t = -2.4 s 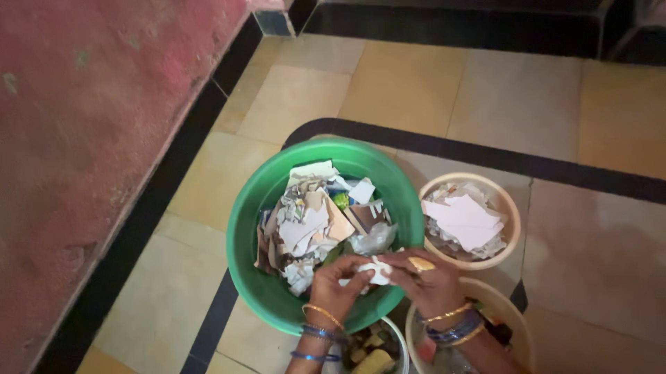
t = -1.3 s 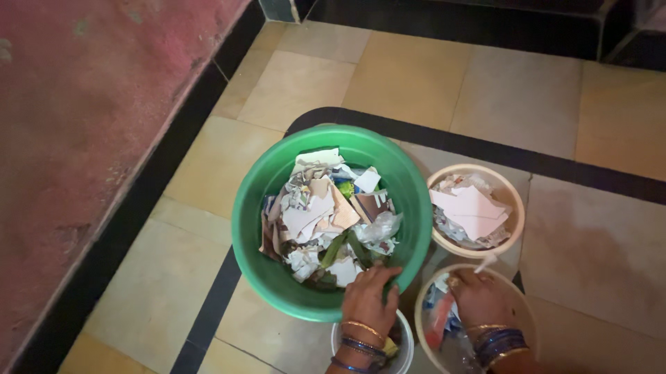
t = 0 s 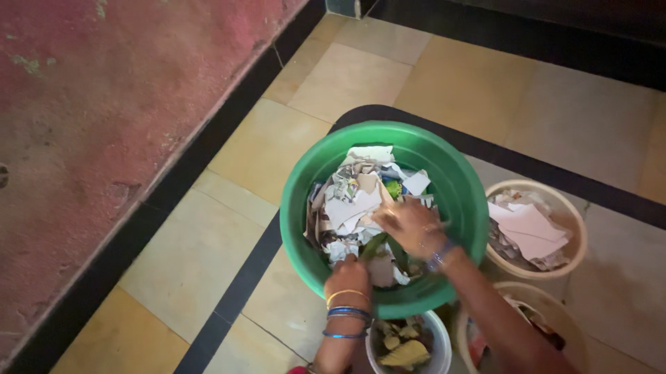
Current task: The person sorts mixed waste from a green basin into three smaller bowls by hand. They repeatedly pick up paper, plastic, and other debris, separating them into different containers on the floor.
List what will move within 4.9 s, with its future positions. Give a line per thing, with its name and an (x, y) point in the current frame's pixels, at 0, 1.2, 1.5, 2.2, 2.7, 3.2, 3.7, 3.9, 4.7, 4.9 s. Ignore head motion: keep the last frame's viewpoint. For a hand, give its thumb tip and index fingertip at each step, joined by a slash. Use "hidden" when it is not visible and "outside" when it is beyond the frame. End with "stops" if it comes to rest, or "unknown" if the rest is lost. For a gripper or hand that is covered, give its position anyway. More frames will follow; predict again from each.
crumpled newspaper scrap: (341, 185) (520, 256) (521, 256) (506, 252) hidden hidden hidden hidden (519, 257) (519, 257)
small white paper square: (416, 183) (416, 183) (416, 183) (416, 183) (416, 183) (416, 183) (416, 183) (416, 183) (431, 182) (435, 182)
left hand: (361, 270)/(361, 268) (365, 268)/(368, 265) (367, 268)/(368, 264) (441, 290)/(457, 268) (544, 277)/(528, 259) (539, 267)/(524, 254) (540, 268)/(529, 258) (547, 273)/(538, 257) (400, 231)/(403, 225) (402, 229)/(406, 226)
right hand: (376, 221)/(379, 219) (520, 262)/(518, 251) (531, 247)/(531, 241) (527, 255)/(520, 243) (539, 237)/(534, 209) (518, 244)/(513, 213) (514, 234)/(521, 211) (530, 248)/(533, 214) (408, 182)/(402, 178) (449, 186)/(445, 179)

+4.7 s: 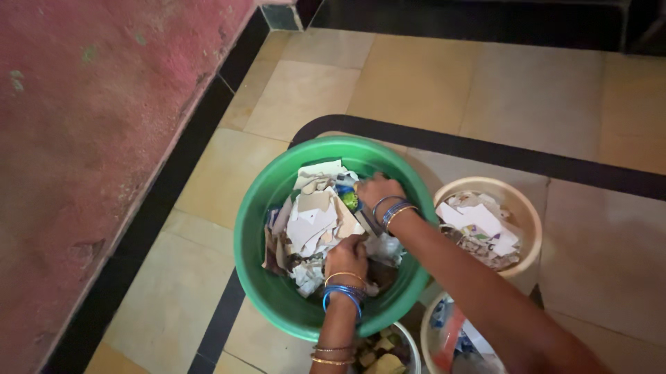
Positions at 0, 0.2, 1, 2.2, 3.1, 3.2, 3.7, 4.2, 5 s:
small white paper square: (383, 189) (385, 189) (494, 221) hidden hidden hidden hidden hidden hidden
dark brown cardboard piece: (380, 215) (380, 215) (379, 217) (475, 220) (459, 228) (460, 226) (468, 228) (476, 229) (476, 229)
left hand: (361, 244)/(364, 237) (362, 242)/(367, 237) (361, 247)/(363, 244) (357, 247)/(358, 243) (486, 273)/(479, 260) (500, 271)/(486, 246) (500, 270)/(472, 229) (503, 279)/(492, 265) (386, 317)/(388, 286)
right hand: (364, 191)/(359, 187) (398, 191)/(395, 185) (401, 224)/(396, 214) (499, 227)/(497, 222) (476, 246)/(480, 239) (480, 237)/(476, 236) (484, 243)/(473, 233) (517, 233)/(510, 204) (524, 240)/(506, 213)

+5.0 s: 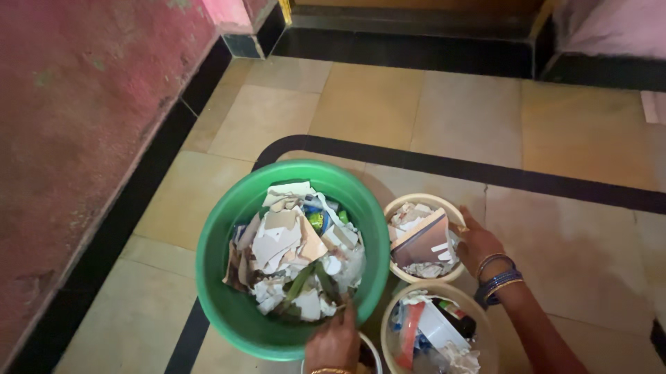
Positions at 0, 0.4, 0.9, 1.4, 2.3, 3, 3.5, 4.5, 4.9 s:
small white-capped bottle: (332, 265) (332, 265) (332, 265) (332, 265) (332, 265) (332, 265) (332, 265) (344, 260) (351, 258)
left hand: (348, 327)/(348, 297) (354, 355)/(346, 315) (317, 296)/(322, 286) (309, 285)/(308, 270) (373, 316)/(384, 299) (402, 337)/(410, 322) (330, 303)/(332, 298) (313, 311)/(318, 314) (319, 307)/(316, 301)
right hand: (465, 246)/(449, 222) (458, 246)/(456, 208) (334, 231)/(322, 226) (321, 216)/(316, 215) (434, 301)/(437, 292) (405, 354)/(406, 343) (377, 269)/(374, 267) (329, 279)/(323, 262) (350, 276)/(350, 254)

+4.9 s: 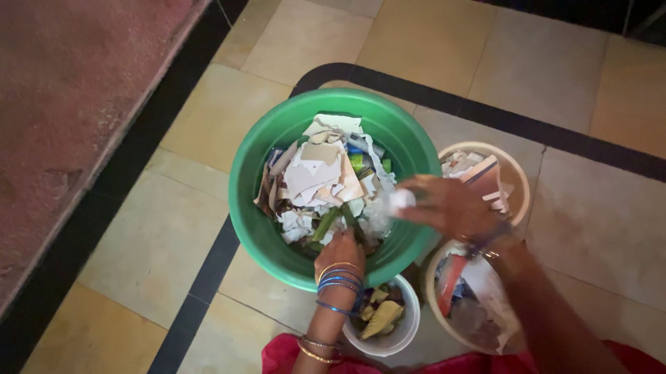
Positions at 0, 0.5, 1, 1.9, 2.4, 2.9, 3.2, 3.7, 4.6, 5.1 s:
small white-capped bottle: (402, 199) (448, 292) (443, 289) stops
grey cardboard rectangle: (319, 153) (319, 153) (319, 153) (349, 193) (435, 179) (467, 177) (467, 179) (467, 184) hidden hidden
large pale torn card: (335, 124) (335, 124) (335, 124) (335, 124) (335, 124) (335, 124) (335, 124) (331, 124) (462, 193) (465, 194)
left hand: (355, 245)/(351, 238) (358, 246)/(353, 247) (350, 243)/(350, 249) (353, 243)/(348, 247) (355, 242)/(350, 251) (425, 255)/(426, 227) (421, 248)/(424, 218) (420, 247)/(415, 220) (422, 246)/(416, 221) (424, 245)/(416, 227)
right hand: (402, 217)/(401, 196) (456, 300)/(444, 278) (327, 184)/(319, 176) (341, 203)/(344, 183) (451, 174)/(451, 172) (456, 205)/(462, 195) (399, 144)/(394, 141) (351, 122)/(353, 122) (463, 197)/(464, 182) (332, 143)/(321, 135)

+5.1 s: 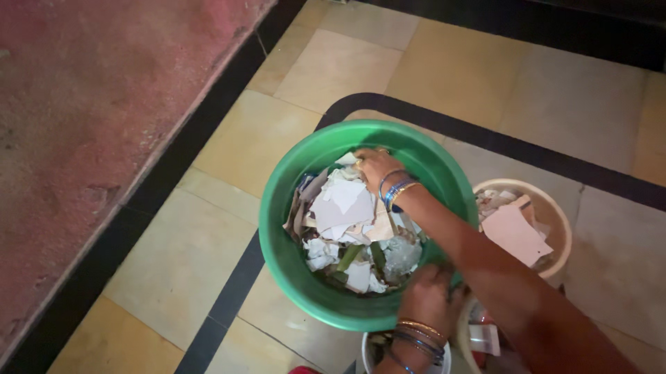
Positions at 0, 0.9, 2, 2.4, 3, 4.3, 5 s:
small torn cardboard scrap: (349, 159) (511, 225) stops
curled beige cardboard scrap: (357, 173) (357, 173) (389, 161) (526, 223) (535, 223) stops
twisted white plastic strip: (404, 191) (404, 191) (404, 191) (404, 191) (392, 180) (518, 314) (503, 294)
left hand: (462, 290)/(453, 270) (461, 291)/(452, 265) (465, 290)/(455, 268) (461, 289)/(451, 263) (464, 286)/(453, 275) (506, 316)/(503, 306) (451, 293)/(465, 283)
right hand: (365, 175)/(355, 167) (513, 235)/(519, 221) (394, 180)/(396, 162) (529, 257)/(535, 224) (405, 201)/(400, 195) (529, 316)/(520, 301) (487, 324)/(476, 308)

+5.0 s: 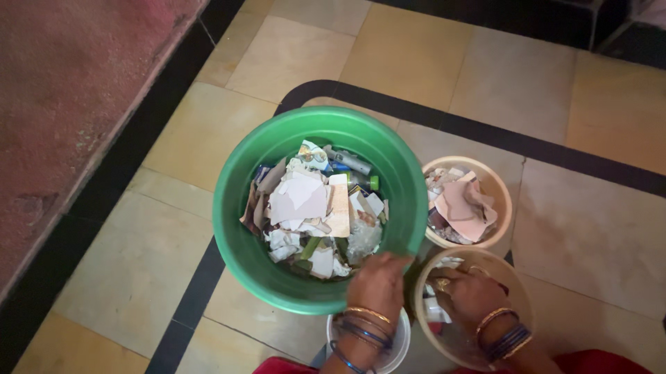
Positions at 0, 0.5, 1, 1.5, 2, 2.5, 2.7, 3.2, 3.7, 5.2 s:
grey plastic tube: (352, 161) (352, 161) (352, 161) (337, 162) (471, 276) (451, 286) (448, 285) hidden hidden hidden
pale lilac paper piece: (299, 197) (299, 197) (299, 197) (299, 197) (299, 197) (299, 197) (299, 197) (279, 202) (329, 195) (424, 213)
left hand: (398, 269)/(410, 259) (427, 329)/(426, 335) (427, 320)/(427, 296) (398, 292)/(399, 285) (414, 296)/(416, 290) (436, 318)/(437, 311) (434, 317)/(434, 309) (305, 258)/(304, 266) (301, 245)/(301, 237) (248, 246)/(252, 233)
right hand: (436, 294)/(427, 282) (432, 304)/(426, 289) (376, 190)/(374, 188) (347, 177)/(348, 159) (476, 292)/(484, 287) (448, 271)/(449, 260) (407, 227)/(406, 223) (293, 224)/(273, 188) (333, 198)/(334, 183) (302, 245)/(304, 241)

